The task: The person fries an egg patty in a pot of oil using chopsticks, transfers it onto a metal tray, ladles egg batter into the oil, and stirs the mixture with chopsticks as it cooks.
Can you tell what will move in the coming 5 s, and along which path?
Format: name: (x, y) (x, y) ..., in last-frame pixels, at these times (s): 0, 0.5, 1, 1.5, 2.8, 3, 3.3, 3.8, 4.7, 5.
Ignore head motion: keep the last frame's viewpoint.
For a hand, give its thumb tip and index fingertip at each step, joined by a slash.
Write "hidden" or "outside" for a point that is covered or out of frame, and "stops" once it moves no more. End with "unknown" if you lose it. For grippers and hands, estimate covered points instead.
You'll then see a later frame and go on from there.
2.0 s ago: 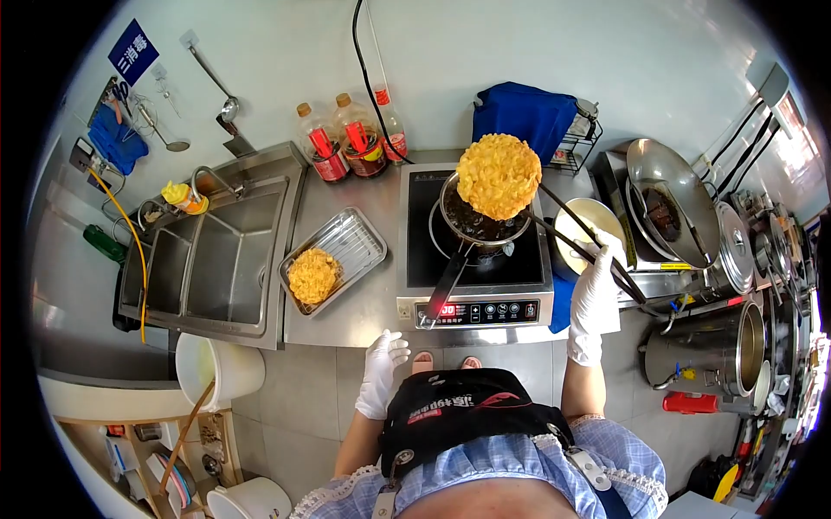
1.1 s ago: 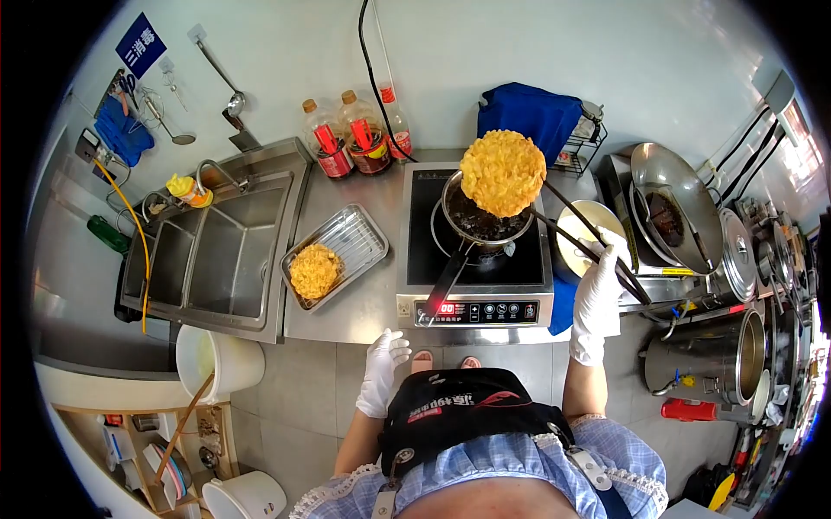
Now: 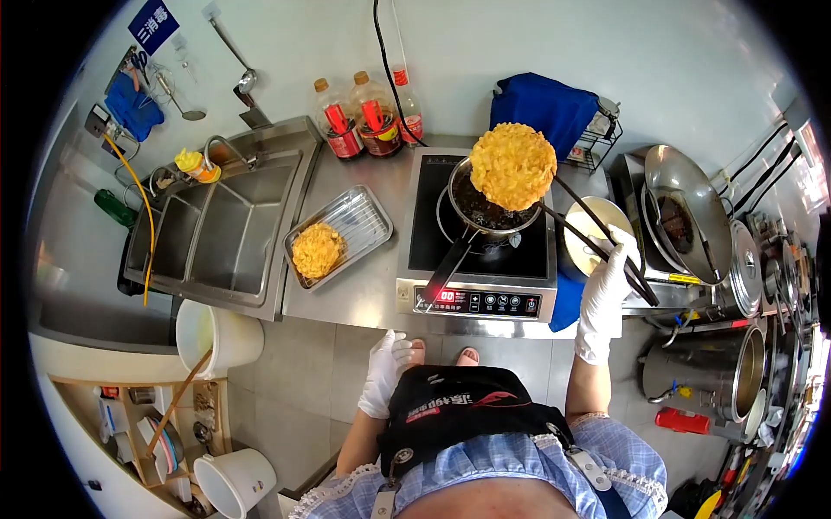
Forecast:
round golden fried egg patty: (513, 166) (521, 145) (509, 159) (497, 165) (479, 168) (417, 149) (316, 196) (306, 246) (315, 250) (314, 249)
pair of long dark chopsticks: (601, 244) (610, 249) (592, 258) (577, 254) (558, 253) (515, 230) (379, 231) (352, 258) (361, 266) (363, 269)
left hand: (390, 331)/(403, 336) (405, 300)/(425, 308) (413, 289)/(429, 298) (350, 311)/(362, 315) (327, 309)/(337, 313) (318, 312)/(326, 315) (303, 321)/(312, 323) (287, 331)/(295, 334) (300, 324)/(310, 329) (304, 323)/(313, 328)
right hand: (624, 244)/(614, 231) (638, 255)/(628, 235) (612, 262)/(605, 246) (607, 265)/(598, 249) (588, 260)/(582, 247) (547, 243)/(543, 226) (406, 226)/(402, 221) (366, 249)/(367, 247) (381, 261)/(376, 262) (385, 267)/(379, 267)

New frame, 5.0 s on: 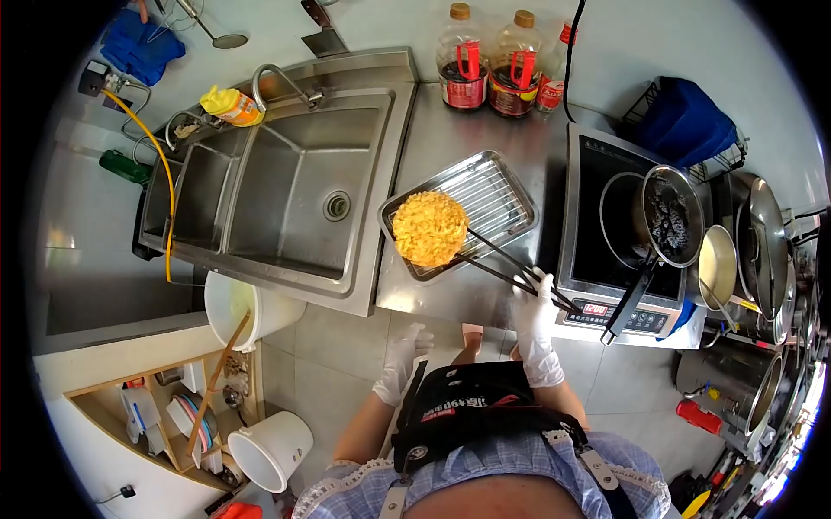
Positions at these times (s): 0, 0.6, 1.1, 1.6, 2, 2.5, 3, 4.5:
pair of long dark chopsticks: (517, 271) (565, 331) (553, 344) (585, 345) (589, 339) (580, 335) (564, 330) (500, 340)
steel batter ladle: (713, 296) (713, 296) (713, 296) (719, 283) (723, 293) (730, 303) (734, 329) (738, 247)
left hand: (417, 324)/(424, 328) (444, 330)/(450, 339) (554, 314)/(559, 319) (583, 314)/(591, 316) (589, 308)/(596, 310) (580, 305)/(589, 308) (568, 298)/(574, 303) (496, 313)/(503, 319)
right hand: (551, 277)/(535, 271) (605, 351)/(592, 341) (642, 373)/(655, 350) (737, 289)/(732, 288) (750, 300)/(745, 301) (760, 322)/(752, 321) (760, 347)/(755, 346) (772, 263)/(767, 263)

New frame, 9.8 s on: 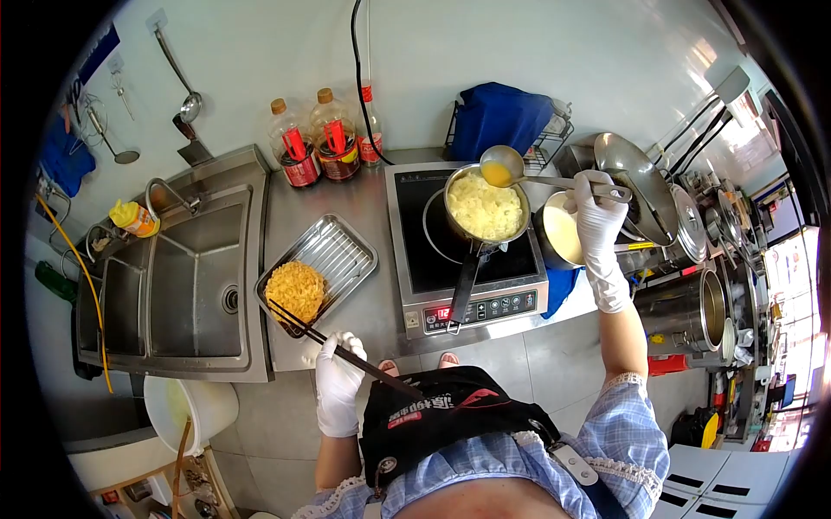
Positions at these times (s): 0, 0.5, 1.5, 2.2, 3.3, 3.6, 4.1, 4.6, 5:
steel batter ladle: (545, 180) (543, 184) (537, 178) (538, 179) (534, 185) (538, 191) (542, 197) (554, 191) (533, 219)
right hand: (577, 178)/(574, 179) (577, 183)/(573, 183) (568, 179)/(564, 178) (566, 189)/(564, 184) (552, 211)/(554, 206) (555, 222)/(556, 215) (557, 237)/(558, 221) (574, 239)/(574, 228) (554, 259)/(550, 243)

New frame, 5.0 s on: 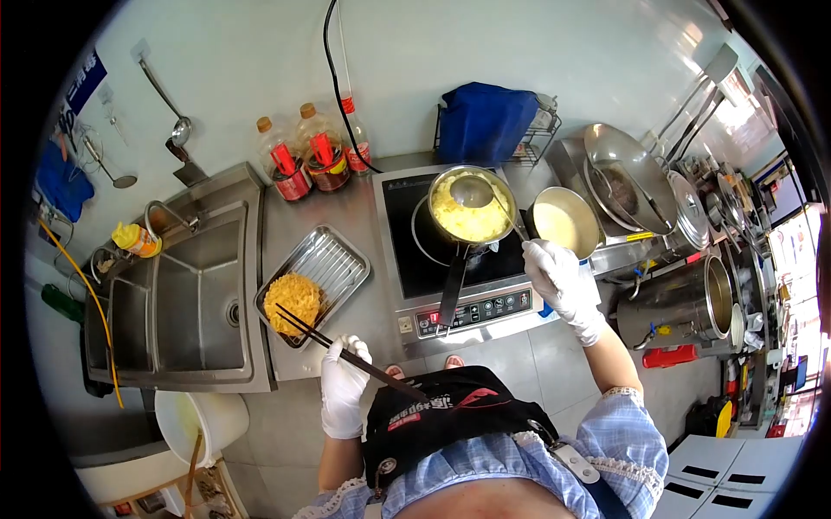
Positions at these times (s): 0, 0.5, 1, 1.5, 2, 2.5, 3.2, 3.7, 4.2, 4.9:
pair of long dark chopsticks: (348, 356) (351, 350) (377, 341) (377, 345) (367, 346) (352, 354) (350, 353) (353, 352) (355, 350) (400, 297)
steel batter ladle: (509, 218) (581, 200) (586, 236) (589, 232) (567, 179) (535, 175) (526, 172) (529, 178) (526, 186) (586, 239)
left hand: (339, 337)/(342, 339) (341, 331)/(349, 334) (364, 317)/(372, 322) (363, 324)/(371, 327) (355, 327)/(364, 331) (342, 336)/(348, 338) (339, 335)/(346, 338) (341, 333)/(349, 337) (343, 333)/(352, 334) (381, 273)/(406, 282)
right hand: (534, 258)/(527, 242) (625, 222)/(618, 218) (587, 247)/(587, 243) (603, 236)/(603, 234) (592, 199)/(588, 193) (554, 196)/(555, 188) (542, 200)/(544, 190) (545, 209)/(544, 200) (543, 224)/(538, 211) (593, 248)/(592, 245)

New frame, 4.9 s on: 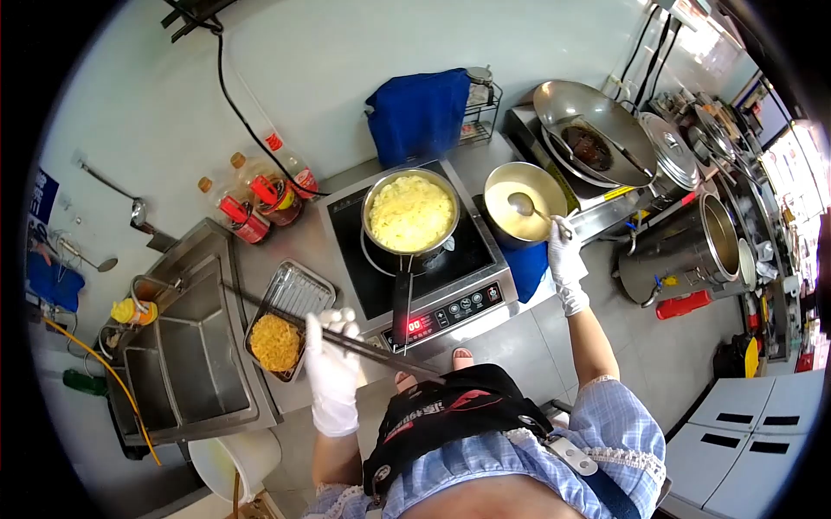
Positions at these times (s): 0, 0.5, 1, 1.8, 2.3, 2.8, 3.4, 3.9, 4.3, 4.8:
pair of long dark chopsticks: (330, 336) (425, 309) (478, 249) (456, 240) (451, 244) (440, 248) (463, 237) (475, 259) (491, 261) (479, 222)
left hand: (308, 317)/(332, 321) (412, 283)/(456, 276) (354, 319)/(380, 298) (315, 333)/(344, 323) (314, 338)/(342, 330) (315, 340)/(343, 332) (318, 340)/(346, 332) (321, 340)/(348, 333) stops
right hand: (556, 224)/(555, 220) (464, 346)/(478, 289) (486, 260)/(485, 245) (460, 253)/(459, 241) (453, 254)/(453, 241) (442, 259)/(442, 245) (469, 249)/(468, 236) (474, 267)/(473, 254) (492, 262)/(491, 249) (519, 204)/(510, 204)

